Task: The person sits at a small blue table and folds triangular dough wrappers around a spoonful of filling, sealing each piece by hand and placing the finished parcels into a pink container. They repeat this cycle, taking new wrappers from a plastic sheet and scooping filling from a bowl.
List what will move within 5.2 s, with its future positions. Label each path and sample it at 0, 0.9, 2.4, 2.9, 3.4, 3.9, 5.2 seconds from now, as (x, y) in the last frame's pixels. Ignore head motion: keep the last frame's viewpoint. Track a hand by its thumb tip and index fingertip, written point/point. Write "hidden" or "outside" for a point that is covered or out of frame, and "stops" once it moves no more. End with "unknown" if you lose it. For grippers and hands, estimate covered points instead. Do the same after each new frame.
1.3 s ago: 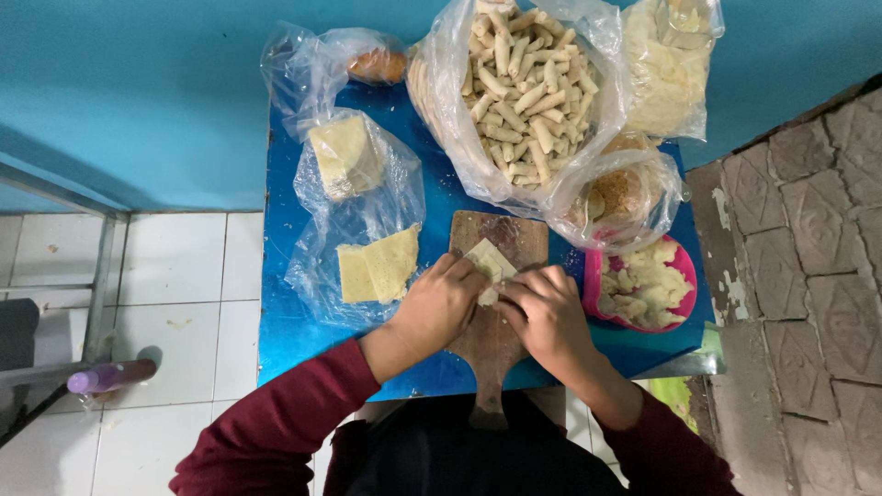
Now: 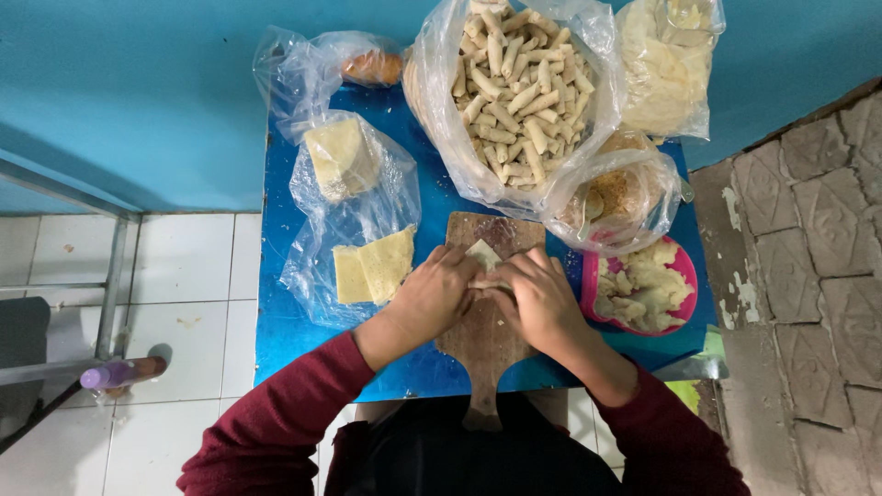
dough wrapper rolled around filling: (482, 262) (484, 252) (552, 200) hidden hidden hidden hidden
flat triangular dough wrapper: hidden (480, 279) (480, 279) (480, 279) (480, 279) (498, 279) (503, 311)
left hand: (471, 290)/(475, 278) (467, 273)/(473, 264) (377, 279)/(380, 266) (372, 257)/(373, 253) (452, 272)/(448, 250) (477, 254)/(463, 244) (473, 301)/(485, 259)
right hand: (497, 291)/(492, 279) (493, 268)/(496, 262) (561, 201)/(591, 197) (521, 226)/(527, 223) (598, 233)/(574, 217) (609, 202)/(609, 204) (683, 196)/(674, 193)

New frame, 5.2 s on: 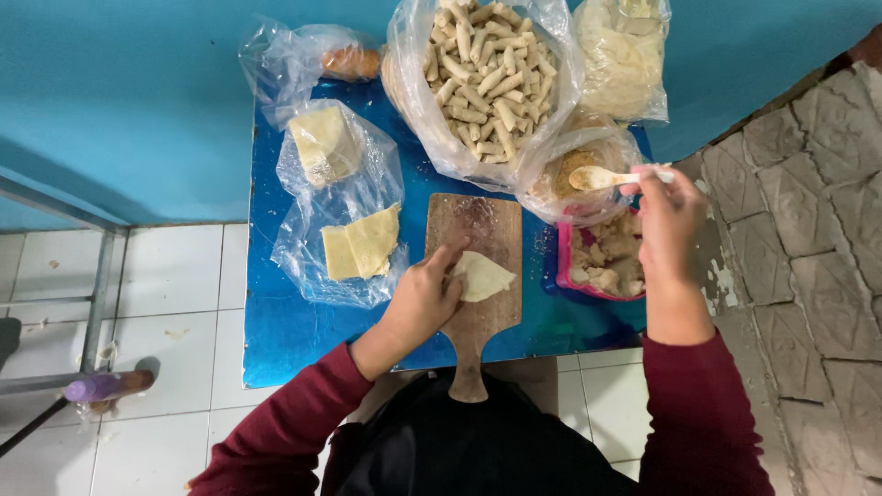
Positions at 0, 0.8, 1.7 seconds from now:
flat triangular dough wrapper: (481, 276) (463, 263) (462, 278)
small white plastic spoon: (613, 178) (484, 280) (587, 196)
left hand: (457, 279)/(465, 239) (436, 276)/(429, 268) (430, 290)/(430, 261)
right hand: (645, 173)/(637, 171) (511, 298)/(494, 289) (568, 303)/(576, 281)

